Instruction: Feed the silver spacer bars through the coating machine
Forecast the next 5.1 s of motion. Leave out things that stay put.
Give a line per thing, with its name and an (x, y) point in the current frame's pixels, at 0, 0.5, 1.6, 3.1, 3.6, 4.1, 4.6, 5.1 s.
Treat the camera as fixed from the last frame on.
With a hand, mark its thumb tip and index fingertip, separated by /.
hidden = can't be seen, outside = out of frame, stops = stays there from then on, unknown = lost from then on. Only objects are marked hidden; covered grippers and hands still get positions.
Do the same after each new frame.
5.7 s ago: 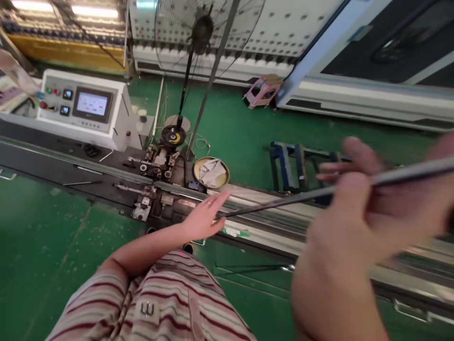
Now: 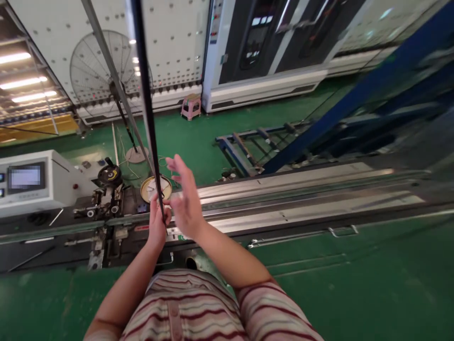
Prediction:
long bent silver spacer bar: (149, 118) (111, 213) (153, 248) (172, 231) stops
left hand: (163, 203)/(163, 191) (174, 207)/(168, 196) unknown
right hand: (169, 193)/(169, 159) (173, 197)/(174, 200) (184, 213)/(183, 215) (175, 216)/(176, 218) stops

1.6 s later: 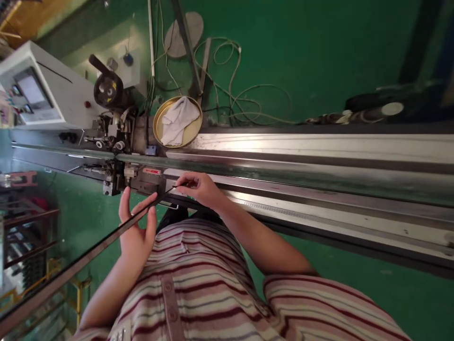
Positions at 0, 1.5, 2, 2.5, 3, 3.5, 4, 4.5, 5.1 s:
long bent silver spacer bar: (96, 249) (135, 225) (136, 222) (135, 223) (136, 225) (136, 222) (135, 221) (134, 222) (128, 221)
right hand: (176, 189)/(177, 188) (162, 188)/(166, 189) (162, 187)/(165, 188) (162, 188)/(166, 189) (162, 191)/(166, 188) (162, 188)/(164, 188) (164, 188)/(165, 187) (165, 186)/(163, 189) (162, 161)/(160, 165)

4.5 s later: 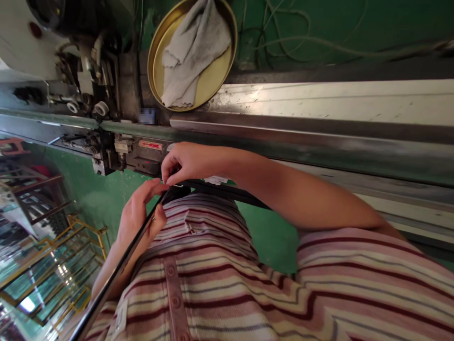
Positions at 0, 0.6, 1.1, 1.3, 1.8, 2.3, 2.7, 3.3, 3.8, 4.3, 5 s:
long bent silver spacer bar: (126, 255) (116, 265) (97, 275) (88, 283) (32, 315) (19, 297) outside outside outside hidden hidden
left hand: (163, 208)/(156, 182) (162, 207)/(159, 181) (170, 212)/(164, 185) (172, 221)/(164, 188) (166, 245)/(158, 210) (163, 261)/(155, 223) (160, 263)/(148, 225) (152, 291)/(126, 240) (139, 281)/(98, 258) (121, 311)/(94, 298) outside
right hand: (168, 185)/(165, 187) (159, 143)/(157, 149) (227, 157)/(225, 157) (239, 170)/(236, 169) (219, 221)/(220, 210) (170, 240)/(165, 218) (166, 252)/(162, 228) outside outside outside/(178, 329) (292, 231)/(288, 213)

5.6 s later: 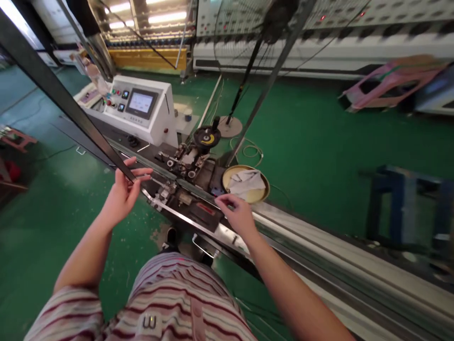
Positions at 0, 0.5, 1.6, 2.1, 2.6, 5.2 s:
long bent silver spacer bar: (78, 116) (58, 124) (205, 221) (286, 247) (381, 282) (279, 196)
left hand: (144, 183)/(136, 161) (132, 168)/(135, 158) unknown

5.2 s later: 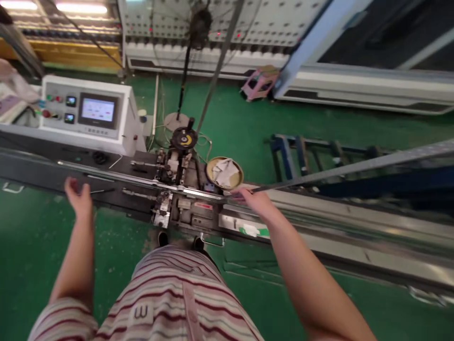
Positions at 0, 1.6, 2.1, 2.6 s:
long bent silver spacer bar: (284, 184) (368, 214) (317, 109) (254, 101)
left hand: (88, 184)/(72, 177) (222, 197)/(181, 184) (320, 203)/(301, 178) (265, 192)/(250, 171)

